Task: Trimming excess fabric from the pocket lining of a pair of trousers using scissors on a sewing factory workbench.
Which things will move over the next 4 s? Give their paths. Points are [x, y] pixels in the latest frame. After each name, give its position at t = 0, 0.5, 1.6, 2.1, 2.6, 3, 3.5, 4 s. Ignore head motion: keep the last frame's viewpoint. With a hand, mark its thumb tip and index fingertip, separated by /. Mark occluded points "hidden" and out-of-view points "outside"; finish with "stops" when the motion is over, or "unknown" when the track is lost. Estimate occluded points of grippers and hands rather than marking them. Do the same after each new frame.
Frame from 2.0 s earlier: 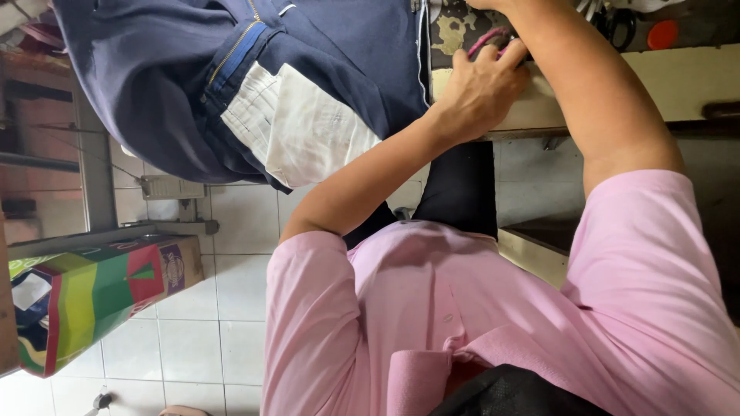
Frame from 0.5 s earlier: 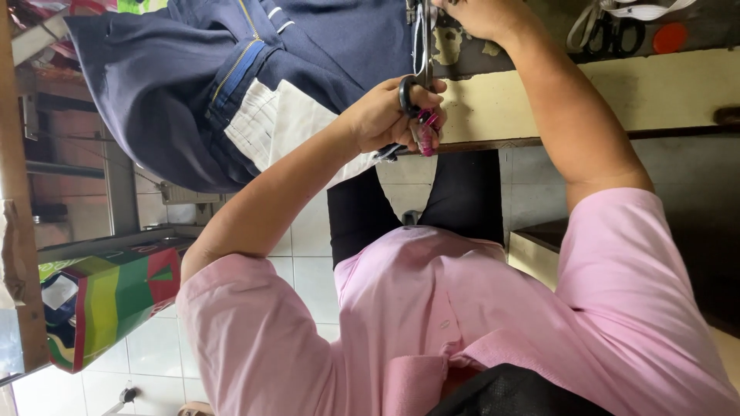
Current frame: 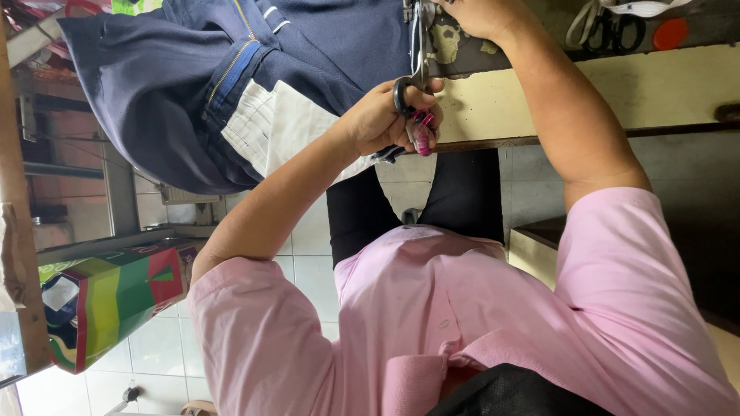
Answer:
scissors with pink and black handles: [419, 92] [403, 104] [398, 101] stops
left hand: [430, 101]/[439, 89] [429, 113]/[436, 97] [473, 80]/[473, 49] [427, 129]/[396, 90] [408, 127]/[406, 99] [423, 138]/[405, 117] [394, 76]/[397, 66] [394, 76]/[396, 65]

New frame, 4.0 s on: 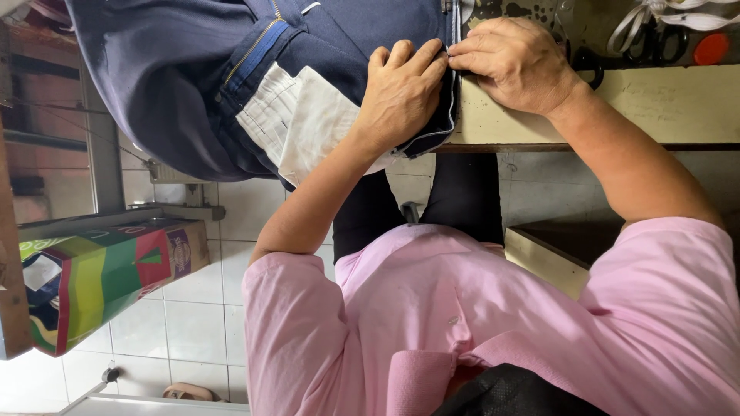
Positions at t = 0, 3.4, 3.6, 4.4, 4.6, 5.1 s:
left hand: [438, 73]/[441, 62] [462, 107]/[448, 70] [460, 106]/[447, 75] [457, 95]/[451, 83] [440, 91]/[444, 70] [437, 84]/[438, 78]

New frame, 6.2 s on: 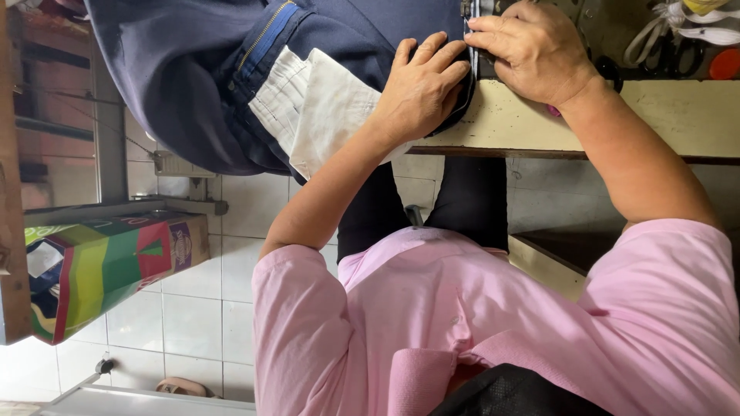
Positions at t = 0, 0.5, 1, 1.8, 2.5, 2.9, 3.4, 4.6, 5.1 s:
left hand: [456, 80]/[463, 69] [461, 75]/[466, 64] [461, 71]/[466, 63] [399, 81]/[396, 67] [187, 149]/[115, 135] [210, 151]/[137, 123] [64, 85]/[24, 55] [476, 94]/[469, 70] [482, 112]/[473, 75]
right hand: [498, 45]/[469, 38] [498, 39]/[471, 30] [502, 38]/[473, 30] [502, 54]/[480, 35] [474, 104]/[473, 101] [480, 102]/[458, 81] [471, 104]/[448, 100] [504, 44]/[473, 41] [503, 43]/[470, 43]

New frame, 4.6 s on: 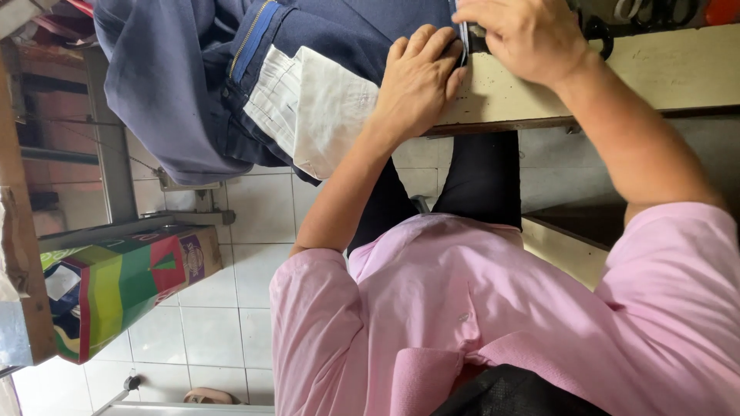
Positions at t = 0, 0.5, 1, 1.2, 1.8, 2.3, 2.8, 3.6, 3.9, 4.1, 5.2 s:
left hand: [465, 72]/[456, 48] [473, 89]/[459, 53] [469, 87]/[459, 48] [467, 85]/[457, 46] [467, 80]/[457, 38] [463, 71]/[457, 33] [466, 68]/[456, 29] [465, 59]/[457, 17] [438, 36]/[427, 15] [382, 47]/[376, 33] [377, 116]/[382, 112]

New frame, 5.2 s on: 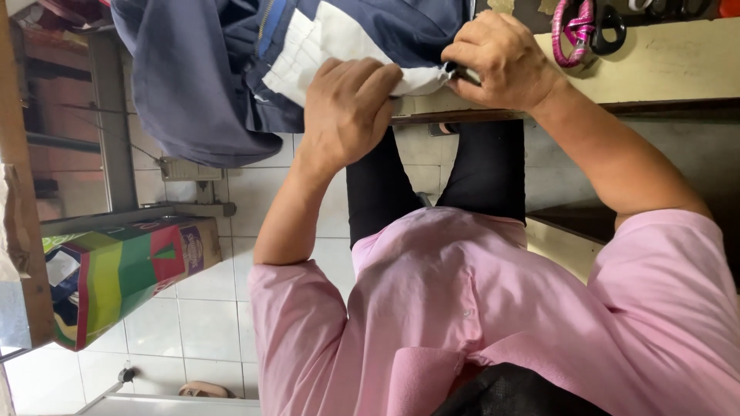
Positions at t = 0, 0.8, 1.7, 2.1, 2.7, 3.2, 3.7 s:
navy trousers with white pocket lining: [289, 58] [293, 67] [308, 50] [299, 57] [295, 59] [293, 61] [293, 51]
left hand: [387, 89]/[392, 85] [216, 125]/[128, 96] outside [369, 3]/[348, 17] [432, 12]/outside [445, 40]/[439, 44] [454, 65]/[459, 55]
right hand: [451, 72]/[447, 56] [444, 72]/[448, 73] [451, 87]/[451, 75] [449, 90]/[454, 77] [452, 88]/[449, 79] [445, 95]/[446, 82] [489, 0]/outside

